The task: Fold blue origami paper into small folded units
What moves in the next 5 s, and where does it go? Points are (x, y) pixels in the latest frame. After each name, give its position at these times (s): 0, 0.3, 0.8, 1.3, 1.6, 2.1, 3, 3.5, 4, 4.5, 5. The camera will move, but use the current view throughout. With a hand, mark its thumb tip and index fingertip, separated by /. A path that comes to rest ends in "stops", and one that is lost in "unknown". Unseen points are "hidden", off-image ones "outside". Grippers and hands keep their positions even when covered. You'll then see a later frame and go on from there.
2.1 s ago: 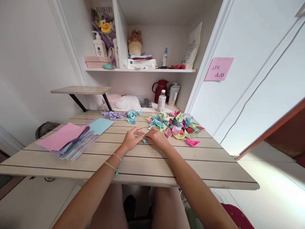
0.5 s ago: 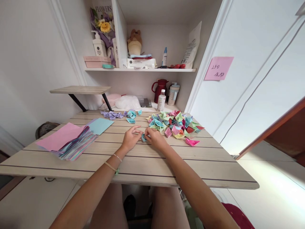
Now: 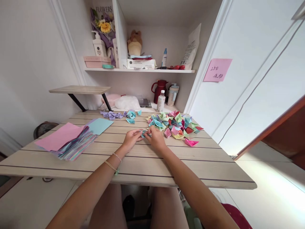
small blue origami boat: (143, 134) (145, 131) (143, 132) (143, 133) (143, 134) (141, 131) (142, 133) (142, 134) (141, 136) (141, 134) (141, 128)
left hand: (143, 133)/(143, 130) (144, 134)/(144, 129) (144, 135)/(142, 133) (144, 135)/(141, 133) (144, 136)/(142, 134) (142, 133)/(140, 133) (139, 130)/(140, 131) (140, 133)/(142, 132) (141, 134)/(143, 133) (139, 131)/(139, 131) (118, 128)/(118, 123)
right hand: (147, 134)/(149, 135) (147, 132)/(153, 132) (146, 135)/(152, 134) (144, 134)/(145, 132) (145, 134)/(145, 134) (141, 138)/(143, 134) (146, 134)/(145, 128) (147, 136)/(145, 133) (144, 138)/(142, 138) (146, 135)/(144, 134) (145, 132)/(144, 132)

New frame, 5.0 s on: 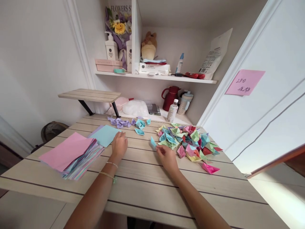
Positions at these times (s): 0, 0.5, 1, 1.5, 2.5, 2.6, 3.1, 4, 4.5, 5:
small blue origami boat: (153, 144) (147, 127) stops
light blue paper sheet: (106, 135) (106, 135) (106, 133) (106, 133) (130, 132) (146, 142) (154, 147) (152, 157) (154, 157) (152, 155)
left hand: (127, 139)/(127, 134) (117, 137)/(116, 138) (115, 136)/(114, 137) (114, 135)/(113, 136) (127, 132)/(126, 131) (136, 136)/(135, 136) (143, 143)/(142, 140) (153, 160)/(141, 136) (152, 152)/(152, 150) (150, 147)/(150, 146)
right hand: (158, 149)/(156, 149) (147, 136)/(146, 129) (154, 145)/(149, 139) (160, 153)/(155, 150) (158, 153)/(158, 143) (159, 153)/(160, 140) (164, 149)/(160, 144) (159, 153)/(160, 141) (157, 156)/(160, 140) (154, 163)/(155, 144)

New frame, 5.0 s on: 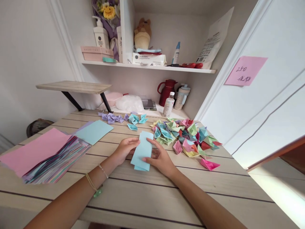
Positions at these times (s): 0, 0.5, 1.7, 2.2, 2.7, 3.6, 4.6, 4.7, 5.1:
light blue paper sheet: (143, 151) (145, 147) (147, 153) (149, 157) (151, 161) stops
left hand: (141, 143)/(142, 142) (141, 142)/(141, 140) (145, 148)/(144, 144) (147, 152)/(147, 147) (149, 154)/(150, 148) stops
right hand: (145, 161)/(148, 139) (149, 161)/(154, 134) (147, 162)/(150, 137) (150, 154)/(155, 134) (152, 148)/(155, 140) stops

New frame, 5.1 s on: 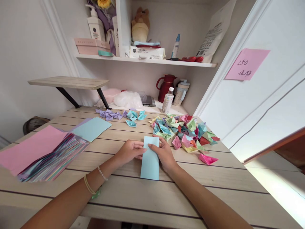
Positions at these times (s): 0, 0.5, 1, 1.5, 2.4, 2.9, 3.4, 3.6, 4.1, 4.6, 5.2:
light blue paper sheet: (150, 157) (148, 152) (146, 148) (145, 148) (145, 145) (145, 142) (146, 142) (146, 143) (146, 142) (148, 141) (144, 153)
left hand: (148, 151)/(149, 146) (146, 146)/(146, 143) (143, 143)/(143, 140) (142, 142)/(142, 139) (142, 140)/(142, 139) (141, 138)/(140, 135) (142, 139)/(140, 136) (142, 139)/(140, 135) (140, 139)/(140, 135) (145, 151)/(147, 143) (143, 143)/(143, 143)
right hand: (150, 145)/(154, 137) (151, 144)/(152, 137) (153, 143)/(157, 142) (152, 145)/(150, 144) (153, 141)/(153, 148) (153, 140)/(153, 147) (153, 140)/(155, 149) (153, 139)/(157, 150) (154, 140)/(155, 148) (156, 141)/(157, 147) (150, 150)/(152, 152)

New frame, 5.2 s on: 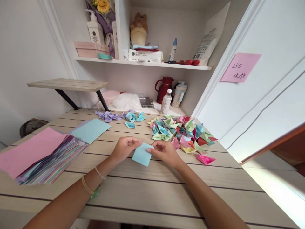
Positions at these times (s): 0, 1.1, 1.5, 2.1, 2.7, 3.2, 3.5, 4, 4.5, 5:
light blue paper sheet: (143, 154) (144, 147) (142, 147) (144, 146) (145, 147) (146, 148) (147, 150) (147, 158) (147, 159) (146, 155)
left hand: (142, 144)/(143, 144) (140, 143)/(140, 142) (139, 144)/(141, 144) (139, 143)/(139, 142) (141, 143)/(140, 141) (141, 142)/(140, 142) (142, 144)/(141, 144) (145, 149)/(145, 151) (145, 150)/(143, 153) (143, 148)/(141, 150)
right hand: (149, 151)/(151, 153) (152, 146)/(153, 145) (152, 148)/(151, 147) (153, 143)/(152, 138) (154, 142)/(153, 141) (155, 141)/(153, 141) (154, 141)/(153, 143) (151, 145)/(150, 149) (149, 147)/(152, 154) (151, 145)/(154, 153)

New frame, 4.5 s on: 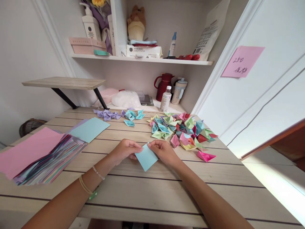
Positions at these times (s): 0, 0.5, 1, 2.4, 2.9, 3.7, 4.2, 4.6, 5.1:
light blue paper sheet: (146, 157) (145, 153) (147, 159) (147, 143) (141, 135) (145, 137) (144, 138) stops
left hand: (144, 148)/(143, 151) (142, 146)/(140, 148) (143, 150)/(143, 150) (140, 141)/(141, 140) (138, 138)/(138, 138) (147, 150)/(147, 146) (146, 147)/(146, 146) (147, 147)/(146, 145) (144, 144)/(144, 144)
right hand: (148, 145)/(151, 152) (150, 143)/(153, 151) (149, 148)/(151, 154) (151, 143)/(149, 133) (145, 159)/(143, 140) (154, 138)/(156, 143) (154, 139)/(154, 141) (153, 140)/(153, 142) (147, 145)/(151, 136)

